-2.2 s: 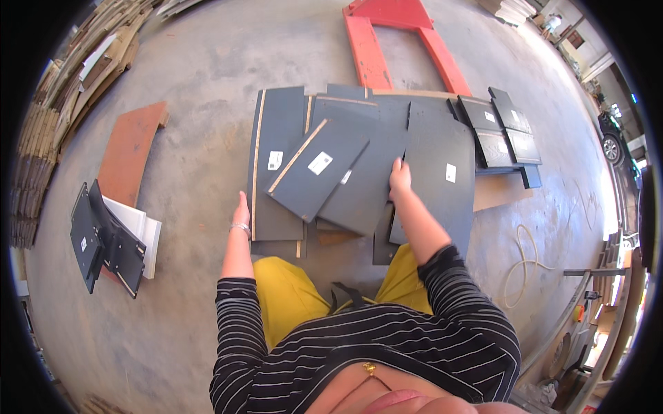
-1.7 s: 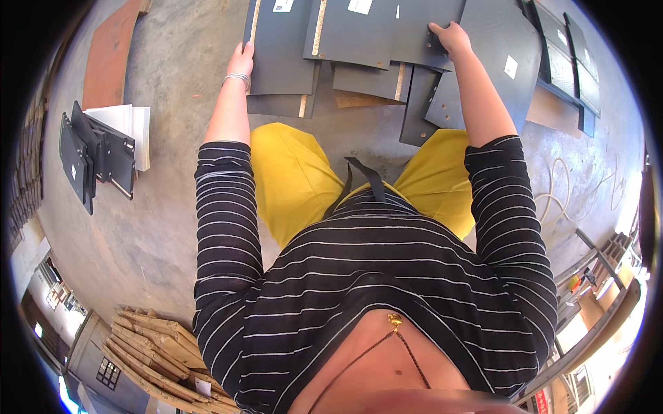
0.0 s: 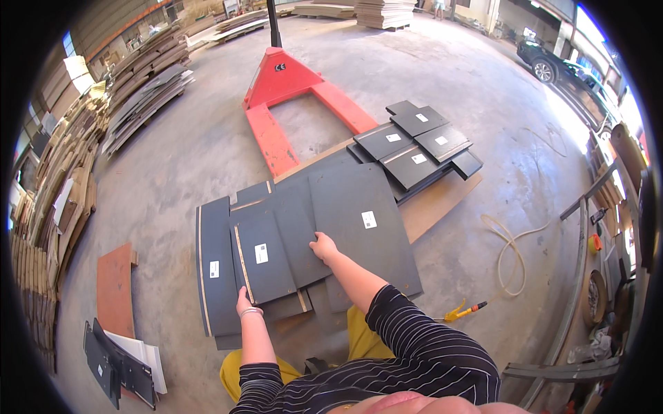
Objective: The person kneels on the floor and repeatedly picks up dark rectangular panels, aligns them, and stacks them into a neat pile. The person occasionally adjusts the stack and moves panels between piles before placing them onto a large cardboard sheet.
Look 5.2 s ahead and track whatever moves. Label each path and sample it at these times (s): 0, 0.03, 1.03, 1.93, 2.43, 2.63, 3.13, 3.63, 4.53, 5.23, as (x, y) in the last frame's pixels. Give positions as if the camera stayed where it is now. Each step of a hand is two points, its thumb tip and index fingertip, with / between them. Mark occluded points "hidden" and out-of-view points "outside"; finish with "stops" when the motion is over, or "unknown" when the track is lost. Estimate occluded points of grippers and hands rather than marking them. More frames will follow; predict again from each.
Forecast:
stack of wide dark panels: (269, 255) (269, 254) (322, 245) (359, 237) stops
stack of long narrow dark panels: (215, 269) (215, 269) (215, 269) (224, 270) (225, 270) (228, 268) (271, 249) (274, 249) (261, 297) (211, 295)
left hand: (244, 285)/(249, 287) (242, 285)/(247, 286) (308, 290)/(308, 296) (206, 289)/(190, 293) (216, 294)/(226, 307) (222, 299)/(234, 309) (266, 276)/(263, 289) (273, 284)/(275, 293) (255, 333)/(273, 337) (235, 334)/(246, 343)
right hand: (310, 243)/(316, 234) (309, 243)/(316, 233) (360, 226)/(369, 221) (371, 215)/(385, 201) (299, 305)/(304, 302) (305, 307)/(309, 311) (330, 321)/(327, 330) (327, 325)/(324, 330) (289, 321)/(302, 307) (254, 317)/(256, 292)

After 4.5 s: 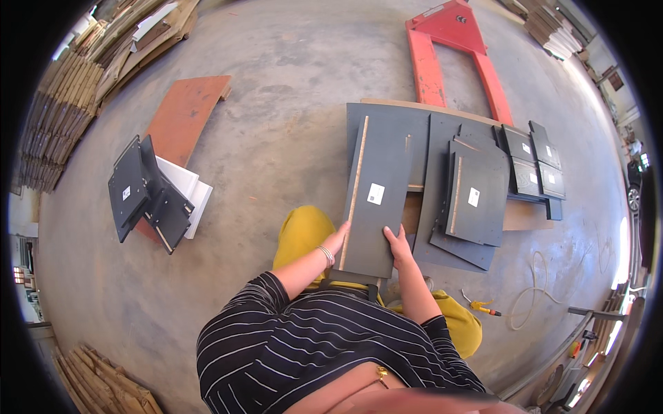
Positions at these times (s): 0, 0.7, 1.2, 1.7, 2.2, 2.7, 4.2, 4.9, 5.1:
stack of wide dark panels: (477, 198) (477, 198) (477, 198) (477, 198) (477, 198) (471, 204) (360, 160) (219, 134) (203, 124)
stack of long narrow dark panels: (377, 195) (333, 166) (217, 131) (190, 142) (188, 135) stops
left hand: (349, 222)/(354, 234) (330, 214)/(328, 227) (233, 159)/(240, 171) (200, 157)/(205, 170) (254, 147)/(249, 136) (421, 226)/(405, 217) (334, 210)/(306, 201) (224, 175)/(216, 187) (211, 158)/(203, 176)
right hand: (386, 228)/(396, 222) (360, 208)/(373, 187) (259, 151)/(268, 139) (379, 206)/(384, 201) (486, 241)/(491, 242) (496, 220)/(499, 227) (416, 175)/(418, 177) (256, 115)/(264, 111) (232, 107)/(243, 100)

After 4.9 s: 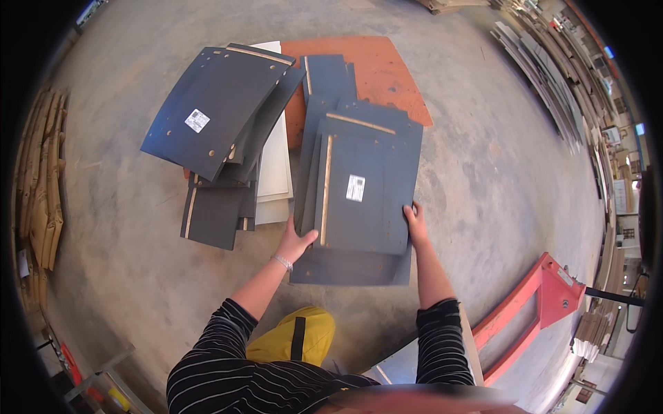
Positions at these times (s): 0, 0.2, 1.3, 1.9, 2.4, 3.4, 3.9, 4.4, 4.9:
stack of wide dark panels: (363, 189) (362, 146) (368, 121) stops
left hand: (317, 233)/(296, 214) (326, 188)/(297, 177) (376, 192)/(370, 170) (405, 312)/(396, 308) (408, 306)/(396, 302) (402, 303)/(391, 300) (391, 325)/(401, 311) (380, 367)/(402, 351) (368, 365)/(392, 348)
right hand: (405, 207)/(411, 202) (401, 164)/(413, 162) (403, 401)/(406, 399) outside/(372, 413) outside/(365, 413) outside outside outside outside

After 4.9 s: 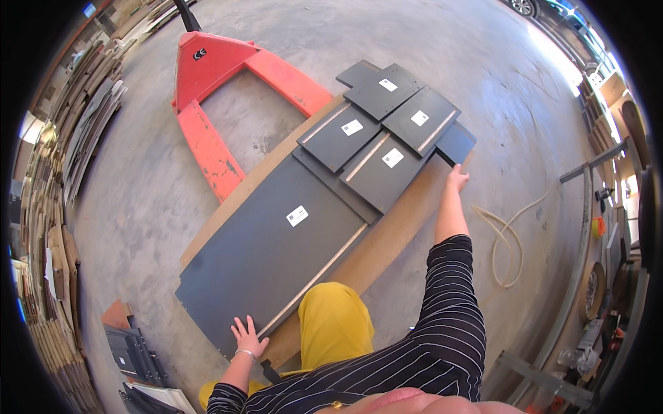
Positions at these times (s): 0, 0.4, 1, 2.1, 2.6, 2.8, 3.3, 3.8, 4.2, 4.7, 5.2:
small dark grooved panel bundle: (421, 119) (420, 121) (417, 185) (437, 240) (454, 286) (422, 296) (254, 282) (244, 306) (265, 293) (265, 294) (233, 277)
dark panel with drilled holes: (384, 90) (386, 91) (408, 132) (425, 180) (440, 210) (389, 209) (215, 206) (217, 256) (231, 247) (233, 246) (227, 241)
long narrow dark panel: (455, 143) (452, 149) (433, 227) (436, 288) (450, 343) (429, 368) (279, 350) (261, 350) (269, 347) (234, 333) (234, 333)
small dark grooved panel: (384, 169) (384, 169) (337, 177) (330, 172) (332, 174) (305, 178) (344, 171) stops
small dark grooved panel: (341, 136) (341, 136) (329, 129) (337, 125) (340, 128) (322, 127) (339, 126) stops
left hand: (268, 341)/(246, 318) (265, 345)/(246, 321) (278, 232)/(260, 223) (399, 234)/(403, 234) (401, 268)/(407, 265) (374, 271)/(381, 266) (245, 280)/(253, 272) (254, 309)/(258, 296) (265, 303)/(269, 303) (257, 302)/(257, 293) (214, 283)/(218, 275)
right hand: (456, 162)/(465, 174) (453, 162)/(453, 164) (423, 233)/(428, 230) (419, 291)/(427, 277) (427, 333)/(441, 312) (417, 339)/(430, 312) (305, 331)/(310, 308) (300, 348)/(303, 331) (304, 339)/(305, 328) (335, 308)/(355, 291) (311, 254)/(324, 238)

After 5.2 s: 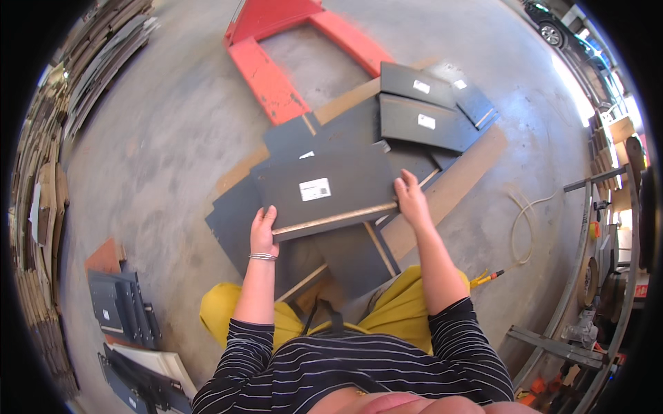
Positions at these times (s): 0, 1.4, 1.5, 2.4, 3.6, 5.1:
small dark grooved panel bundle: (323, 190) (301, 171) (302, 172) (301, 172) (331, 180) (334, 186)
left hand: (271, 208)/(267, 205) (264, 194)/(270, 195) (264, 194)/(270, 195) (267, 197)/(271, 194) (293, 215)/(282, 197) (269, 198)/(279, 188)
right hand: (394, 186)/(402, 175) (347, 200)/(355, 185) (347, 200)/(353, 184) (345, 200)/(354, 182) (383, 160)/(386, 154) (391, 154)/(387, 146)

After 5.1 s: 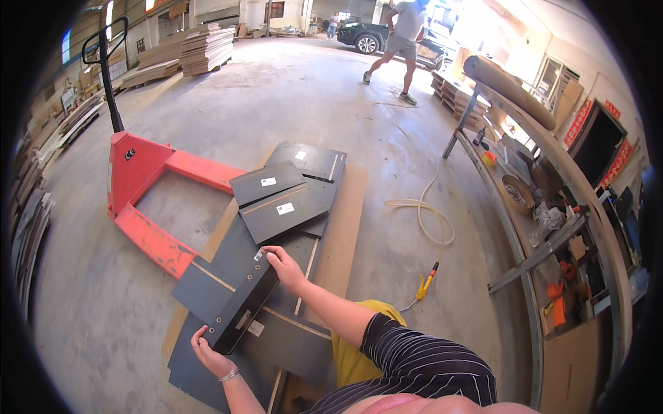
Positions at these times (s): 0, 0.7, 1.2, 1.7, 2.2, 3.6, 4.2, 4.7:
small dark grooved panel bundle: (241, 305) (243, 304) (252, 381) outside outside outside outside outside
left hand: (200, 340)/(203, 329) (200, 346)/(207, 337) (171, 360)/(185, 366) (173, 362)/(194, 381) (212, 383)/(221, 395) (260, 407)/(246, 408) (283, 408)/(257, 404) (279, 409)/(254, 404)
right hand: (269, 255)/(264, 250) (267, 262)/(266, 253) (306, 331)/(312, 331) (361, 378)/(387, 379) outside/(419, 402) outside/(446, 406) (461, 406)/(461, 390) unknown

